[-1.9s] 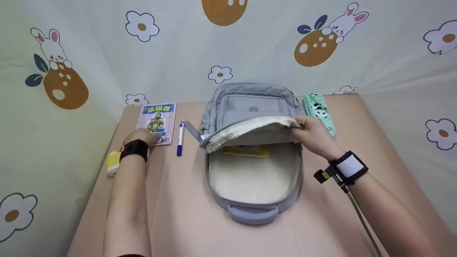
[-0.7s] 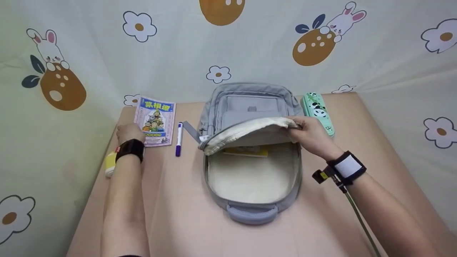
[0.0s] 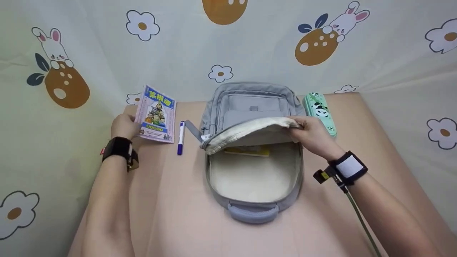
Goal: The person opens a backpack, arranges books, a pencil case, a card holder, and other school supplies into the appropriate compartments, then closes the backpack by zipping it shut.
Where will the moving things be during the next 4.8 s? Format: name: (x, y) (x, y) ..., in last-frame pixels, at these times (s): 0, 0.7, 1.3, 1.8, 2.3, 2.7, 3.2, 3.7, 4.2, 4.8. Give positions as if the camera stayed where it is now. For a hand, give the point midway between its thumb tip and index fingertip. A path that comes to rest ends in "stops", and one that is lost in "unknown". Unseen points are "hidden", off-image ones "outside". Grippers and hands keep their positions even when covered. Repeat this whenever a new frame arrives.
pink illustrated book: (156, 115) (164, 121) (163, 157) (183, 183) (237, 176) (247, 163) (247, 151) stops
left hand: (135, 125) (140, 134) (134, 165) (153, 180) (206, 178) (222, 172) (224, 156) (229, 164) (226, 164) (192, 146)
right hand: (282, 127) (284, 123) (284, 114) (284, 114) (285, 115) (283, 115) (283, 116) (284, 117) (284, 118) (284, 122)

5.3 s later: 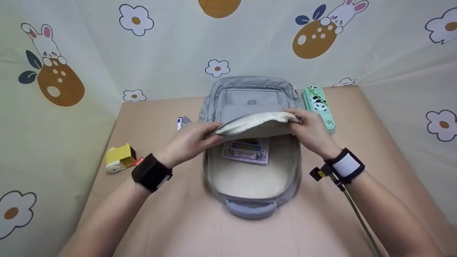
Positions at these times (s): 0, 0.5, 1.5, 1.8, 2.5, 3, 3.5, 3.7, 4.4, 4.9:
left hand: (221, 136) (219, 135) (219, 166) unknown
right hand: (282, 120) (283, 133) (277, 176) (276, 182) (272, 194) (272, 192) (273, 193) (271, 188) (222, 144) (202, 145)

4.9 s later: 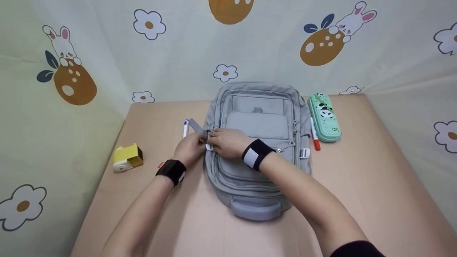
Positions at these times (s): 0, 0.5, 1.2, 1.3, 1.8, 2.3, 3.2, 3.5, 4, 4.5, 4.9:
left hand: (205, 145) (204, 144) (202, 149) (201, 150) (197, 161) (202, 156) (198, 163) (199, 167) (200, 168) (200, 176) (211, 188)
right hand: (208, 147) (210, 147) (210, 148) (210, 148) (209, 147) (206, 151) (208, 153) (207, 153) (208, 167) (211, 170) (210, 171)

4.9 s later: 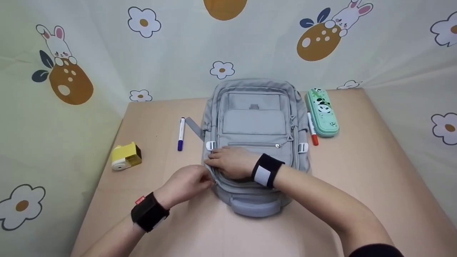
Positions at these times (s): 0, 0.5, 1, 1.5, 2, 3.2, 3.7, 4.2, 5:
left hand: (209, 185) (207, 187) (207, 189) (220, 195) (230, 199) (213, 185) (213, 185) (227, 192) (240, 195)
right hand: (208, 168) (228, 175) (245, 193) (247, 197) (241, 196) (234, 199) (258, 199) (263, 201) (271, 191)

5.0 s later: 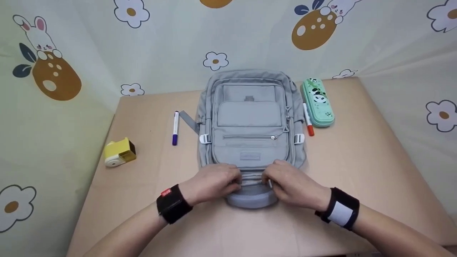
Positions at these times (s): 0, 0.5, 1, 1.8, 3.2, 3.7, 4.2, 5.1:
left hand: (237, 188) (236, 191) (255, 188) (269, 184) (292, 167) stops
right hand: (267, 183) (286, 175) (289, 180) (297, 176) (311, 159) (313, 148) (309, 132) (306, 130)

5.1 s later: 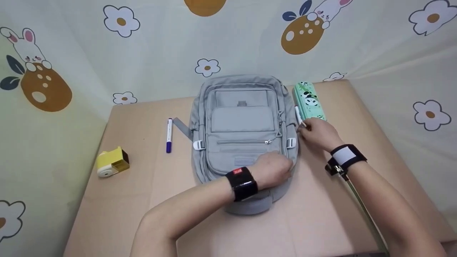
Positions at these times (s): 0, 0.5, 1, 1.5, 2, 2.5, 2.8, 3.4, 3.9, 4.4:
left hand: (285, 173) (284, 175) (282, 171) (270, 133) (272, 130) (272, 131) (273, 132) (272, 132) (271, 131) (264, 173)
right hand: (298, 133) (302, 128) (297, 120) (278, 121) (278, 123) (278, 124) (281, 124) (284, 138) (284, 144) (281, 146)

